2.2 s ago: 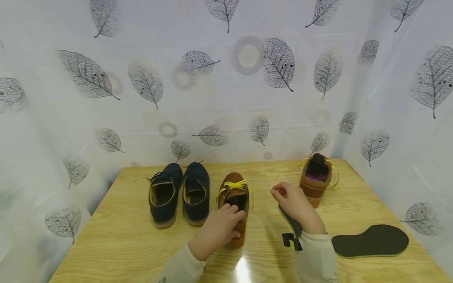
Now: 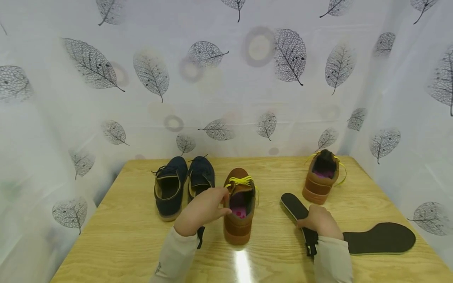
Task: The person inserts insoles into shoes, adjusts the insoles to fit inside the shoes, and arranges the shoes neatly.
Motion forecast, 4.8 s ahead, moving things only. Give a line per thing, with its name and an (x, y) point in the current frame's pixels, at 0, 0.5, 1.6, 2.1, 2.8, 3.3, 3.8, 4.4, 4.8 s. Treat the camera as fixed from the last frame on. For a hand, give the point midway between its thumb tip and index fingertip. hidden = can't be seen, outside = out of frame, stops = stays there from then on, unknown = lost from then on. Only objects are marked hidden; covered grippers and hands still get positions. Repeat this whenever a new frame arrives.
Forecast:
brown shoe with yellow laces: (239, 206) (239, 206) (232, 212) (232, 212) (232, 212) (236, 210) (233, 210) stops
black insole: (304, 222) (290, 210) (235, 228) (248, 199) (264, 192) (266, 228) (249, 222) (235, 217) (236, 215)
left hand: (228, 210) (229, 206) (246, 195) (236, 182) (233, 175) (236, 191) stops
right hand: (302, 222) (285, 206) (240, 227) (259, 192) (265, 189) (265, 215) (250, 215) (239, 207) (234, 205)

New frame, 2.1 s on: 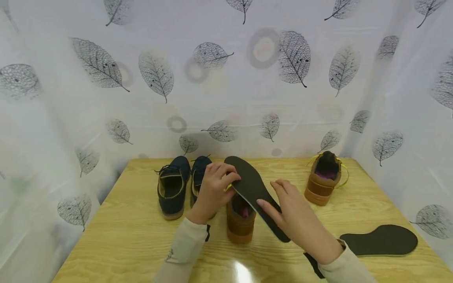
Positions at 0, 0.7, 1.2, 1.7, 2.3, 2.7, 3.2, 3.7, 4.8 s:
black insole: (257, 197) (271, 190) (274, 227) (259, 221) (244, 215) (244, 214) (243, 216) (245, 214) (242, 210)
left hand: (240, 182) (236, 174) (240, 191) stops
right hand: (263, 192) (269, 189) (268, 215) (254, 214) (242, 206) (237, 205) (241, 226) (243, 218) (237, 205)

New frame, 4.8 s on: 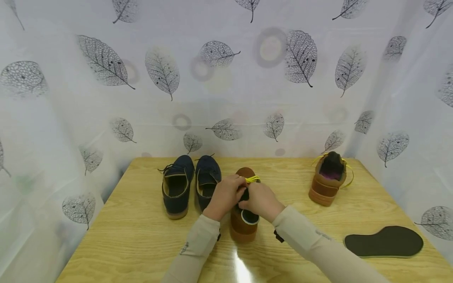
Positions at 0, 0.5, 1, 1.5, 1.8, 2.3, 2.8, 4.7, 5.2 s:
right hand: (242, 204) (244, 217) (248, 204) (243, 220) (245, 213) (242, 210) (239, 203) unknown

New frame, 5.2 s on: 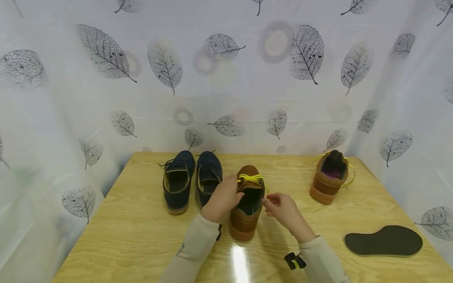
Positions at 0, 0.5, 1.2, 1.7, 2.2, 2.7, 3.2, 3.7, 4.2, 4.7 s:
brown shoe with yellow laces: (329, 177) (329, 177) (329, 177) (331, 176) (332, 176) (331, 175) (332, 178) (329, 181) (323, 185) (315, 191)
left hand: (242, 187) (236, 202) (234, 196) (237, 190) (237, 190) (238, 190) (238, 191) stops
right hand: (264, 200) (258, 206) (268, 200) (331, 178) (326, 181) (325, 181) (325, 186) (328, 190) (322, 196) (316, 204)

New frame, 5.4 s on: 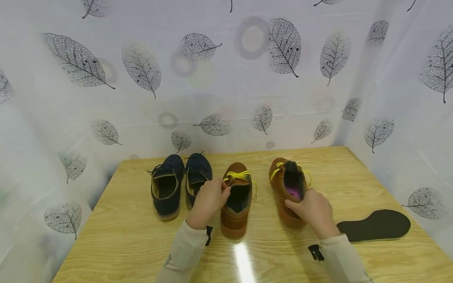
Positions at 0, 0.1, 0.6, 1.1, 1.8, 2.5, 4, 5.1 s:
brown shoe with yellow laces: (289, 191) (286, 193) (277, 197) (271, 199) stops
black insole: (374, 226) (374, 226) (374, 226) (374, 226) (374, 226) (374, 226) (371, 225) (332, 196)
right hand: (294, 205) (292, 206) (286, 211) (280, 214) (278, 216) (301, 207) (364, 219) (331, 197)

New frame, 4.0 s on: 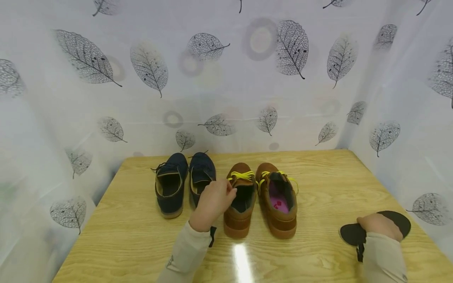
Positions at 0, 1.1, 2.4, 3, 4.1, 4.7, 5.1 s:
brown shoe with yellow laces: (277, 200) (277, 200) (277, 200) (277, 200) (292, 205) (292, 204) (290, 202)
black insole: (375, 229) (337, 198) (275, 190) (287, 197) (317, 223) (317, 230) (304, 215)
left hand: (234, 193) (237, 195) (262, 190) (267, 195) (278, 175) (285, 176) (286, 173)
right hand: (367, 223) (336, 199) (287, 203) (277, 197) (309, 216) (307, 218) (297, 206)

